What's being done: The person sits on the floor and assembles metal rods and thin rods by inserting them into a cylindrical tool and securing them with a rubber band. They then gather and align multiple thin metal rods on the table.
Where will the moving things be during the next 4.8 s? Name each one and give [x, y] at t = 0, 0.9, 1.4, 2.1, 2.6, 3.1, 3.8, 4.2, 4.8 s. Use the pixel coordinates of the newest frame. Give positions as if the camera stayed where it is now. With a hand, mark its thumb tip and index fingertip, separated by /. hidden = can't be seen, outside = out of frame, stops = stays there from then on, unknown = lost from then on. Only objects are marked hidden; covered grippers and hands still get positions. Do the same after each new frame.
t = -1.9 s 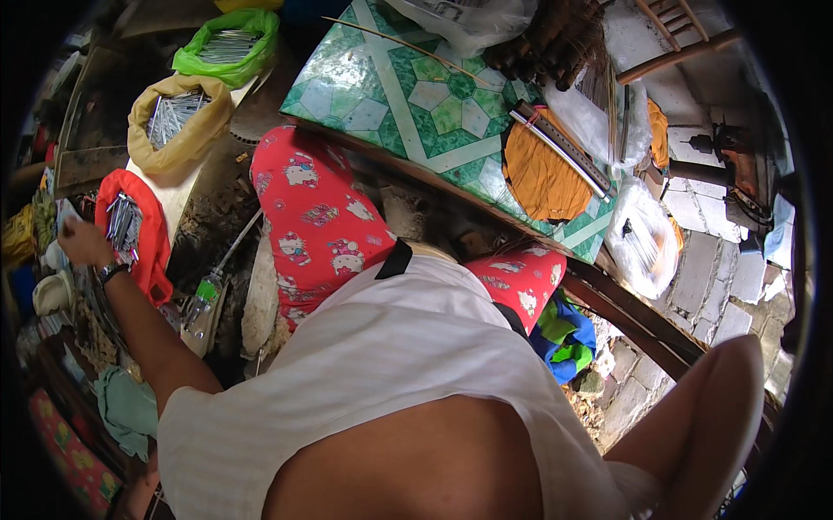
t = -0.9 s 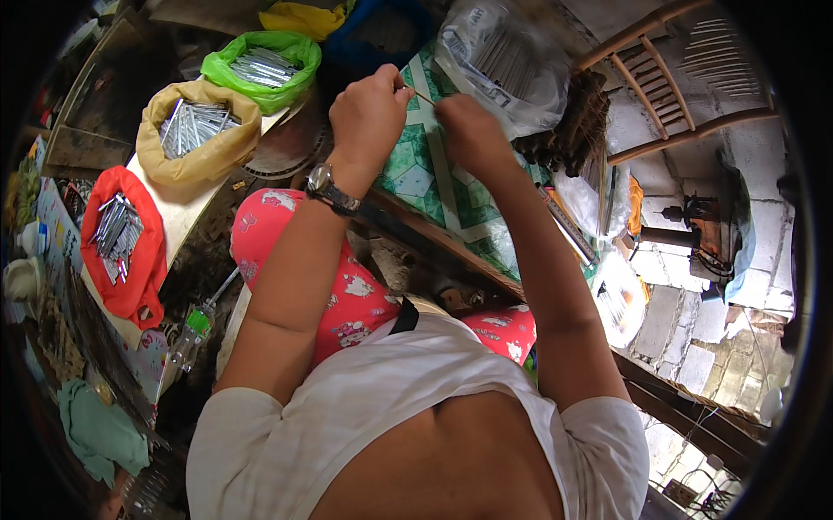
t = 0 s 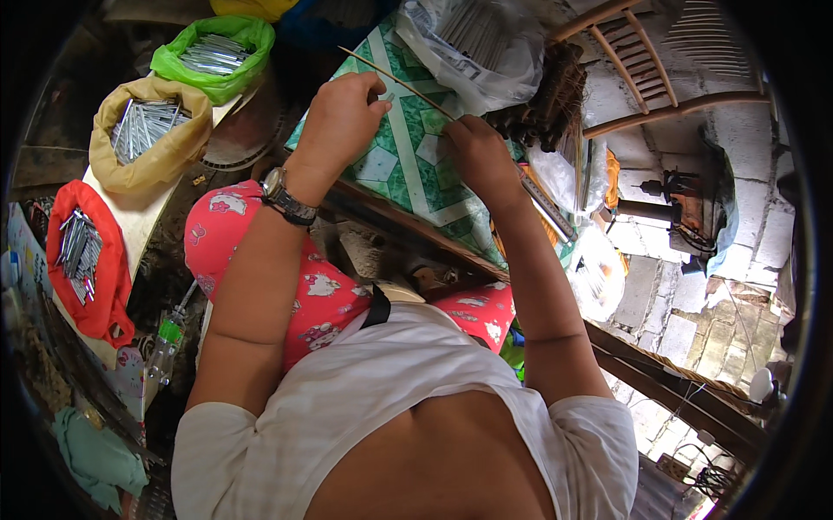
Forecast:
silver metal tube: hidden hidden hidden [126, 118] [406, 118] [382, 135] stops
left hand: [387, 104]/[378, 88] [376, 98]/[371, 87] [189, 62]/[186, 61] [115, 138]/[116, 141] [380, 149]/[381, 141] [270, 45]/[261, 44] [212, 60]/[219, 53] [341, 60]/[332, 46] [405, 135]/[407, 125]
right hand: [452, 143]/[450, 135] [521, 214]/[523, 208] [542, 224]/[538, 213] [538, 229]/[536, 222] [426, 153]/[419, 136] [404, 147]/[396, 131] [410, 154]/[399, 134] [432, 143]/[429, 125] [438, 161]/[437, 144]

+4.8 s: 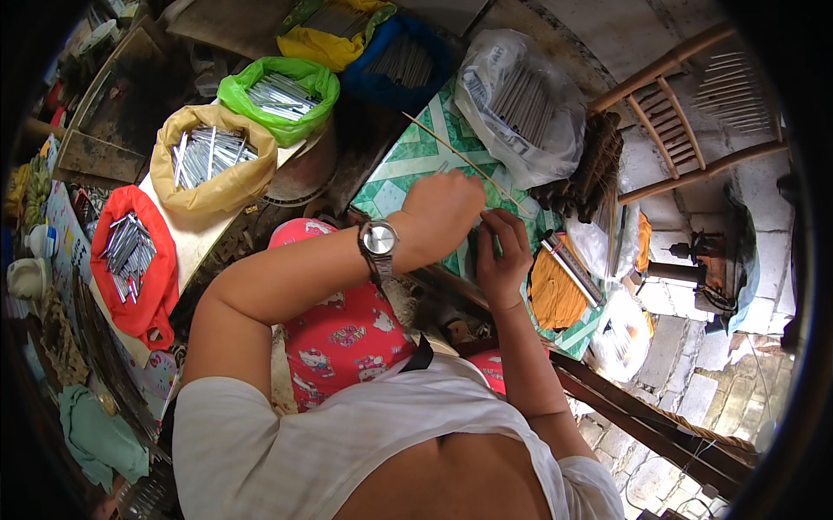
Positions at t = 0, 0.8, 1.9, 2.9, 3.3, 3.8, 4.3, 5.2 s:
silver metal tube: [440, 201] [440, 201] [440, 201] [440, 201] [440, 201] [440, 201] [440, 201] [453, 180]
silver metal tube: hidden [446, 205] [446, 205] [446, 205] [446, 205] [446, 205] [446, 205] [457, 185]
silver metal tube: hidden hidden [468, 214] [458, 212] [455, 213] [455, 213] [455, 213] [459, 188]
silver metal tube: hidden hidden hidden hidden [400, 25] [481, 230] [456, 225] [459, 191]
left hand: [459, 202]/[461, 193] [343, 30]/[340, 30] [451, 254]/[448, 250] [396, 60]/[392, 61] [387, 63]/[382, 49] [444, 283]/[442, 272] [426, 207]/[421, 190] [444, 225]/[438, 195]
right hand: [486, 227]/[486, 212] [483, 239]/[483, 224] [476, 233]/[481, 218] [462, 246]/[454, 218] [466, 240]/[460, 209] [500, 216]/[505, 193] [459, 236]/[466, 223] [462, 227]/[460, 202]

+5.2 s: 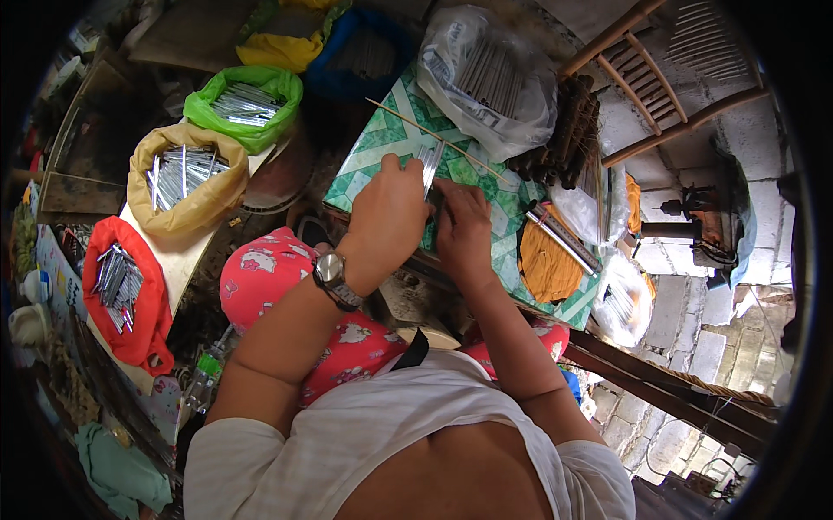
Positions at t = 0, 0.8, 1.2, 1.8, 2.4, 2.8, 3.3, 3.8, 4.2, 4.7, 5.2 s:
silver metal tube: [426, 162] [423, 165] [422, 166] [414, 179] hidden hidden hidden hidden hidden hidden hidden
silver metal tube: [429, 166] [426, 169] [424, 170] [417, 181] hidden hidden hidden hidden hidden hidden hidden
silver metal tube: [432, 169] [428, 171] [426, 172] [420, 181] hidden hidden hidden hidden hidden hidden hidden
silver metal tube: hidden hidden hidden hidden hidden hidden hidden hidden hidden [621, 209] [446, 208]
left hand: [423, 210]/[413, 180] [426, 190]/[415, 170] [416, 180]/[409, 165] [413, 169]/[403, 158] [419, 176]/[402, 164] [422, 186]/[403, 165] [420, 181]/[398, 162] [419, 182]/[399, 164] [445, 196]/[447, 156] [438, 206]/[444, 164] [437, 197]/[446, 158]
right hand: [442, 209]/[436, 184] [496, 86]/[480, 80] [501, 84]/[490, 75] [435, 259]/[427, 237] [424, 245]/[417, 222] [582, 173]/[585, 162] [583, 178]/[589, 185] [583, 175]/[589, 183] [589, 179]/[593, 183] [624, 254]/[624, 253] [447, 234]/[444, 227]

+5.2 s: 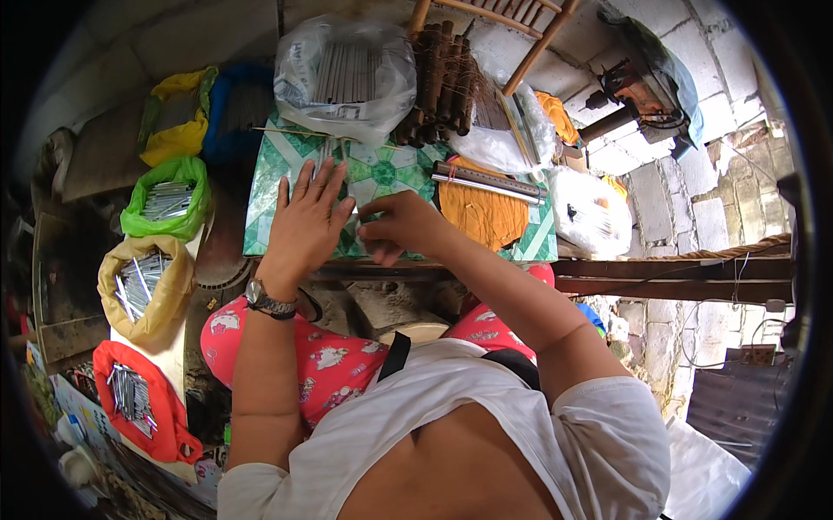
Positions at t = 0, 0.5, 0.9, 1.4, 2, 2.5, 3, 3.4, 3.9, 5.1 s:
silver metal tube: hidden hidden hidden [563, 186] [343, 222] [337, 261] stops
silver metal tube: hidden hidden hidden hidden hidden hidden hidden [531, 138] [561, 170] [358, 256]
left hand: [345, 204]/[339, 166] [326, 213]/[330, 174] [326, 214]/[328, 174] [338, 211]/[335, 173] [346, 208]/[338, 171] [341, 210]/[341, 172] [344, 210]/[343, 172] [347, 209]/[345, 172] stops
right hand: [365, 233]/[364, 227] [588, 177]/[585, 180] [577, 218]/[575, 213] [569, 213]/[566, 202] [370, 280]/[350, 262] [489, 108]/[497, 111] [485, 117]/[492, 120] [502, 107]/[512, 111] [559, 203]/[558, 202] [349, 82]/[363, 79]

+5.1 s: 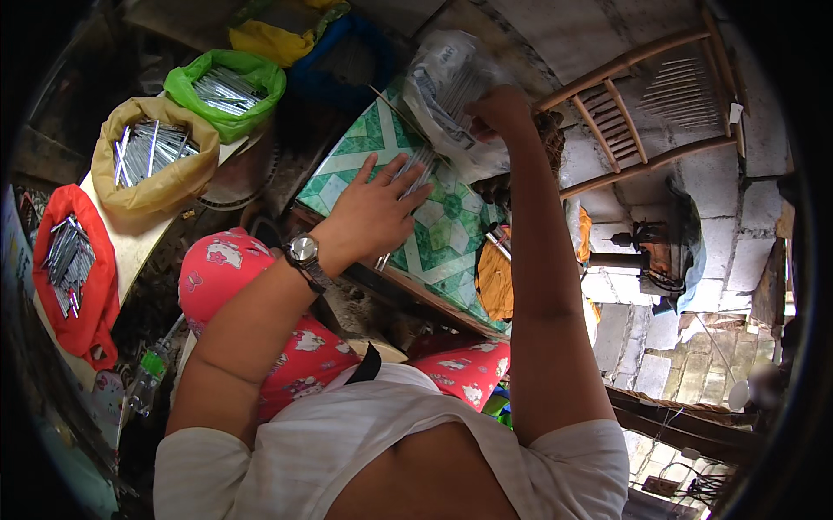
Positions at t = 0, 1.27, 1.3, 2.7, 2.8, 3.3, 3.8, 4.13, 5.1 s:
silver metal tube: hidden hidden hidden hidden hidden [409, 56] [430, 245] hidden hidden
left hand: [406, 216]/[425, 184] [420, 226]/[427, 185] [420, 226]/[428, 185] [428, 224]/[430, 193] [430, 229]/[432, 194] [422, 232]/[431, 189] [427, 227]/[430, 189] [428, 234]/[433, 190] [432, 228]/[438, 194]
right hand: [465, 109]/[475, 114] [415, 251]/[416, 248] [420, 247]/[420, 243] [363, 81]/[371, 78] [359, 81]/[368, 76] [406, 81]/[406, 89] [431, 248]/[431, 254] [444, 236]/[439, 235] [306, 38]/[301, 37]

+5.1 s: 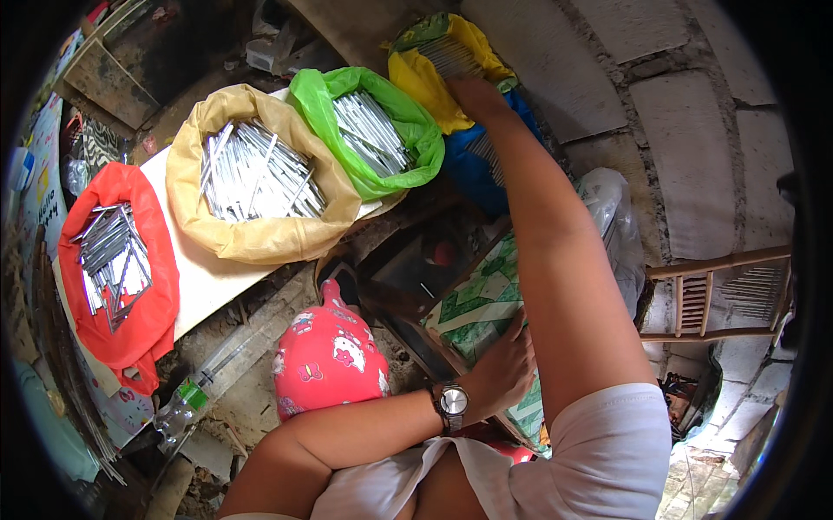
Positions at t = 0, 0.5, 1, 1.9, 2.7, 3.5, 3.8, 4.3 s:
silver metal tube: hidden hidden [561, 346] [530, 360] hidden hidden hidden hidden
left hand: [535, 370]/[551, 341] [533, 376]/[551, 336] [527, 367]/[546, 335] [528, 366]/[547, 333] [522, 382]/[537, 361] [526, 363]/[545, 328] stops
right hand: [458, 93]/[451, 89] [480, 70]/[474, 61] [562, 378]/[565, 352] [540, 391]/[540, 382] [366, 131]/[365, 127] [536, 371]/[530, 376] [533, 367]/[528, 368] [534, 368]/[529, 367]

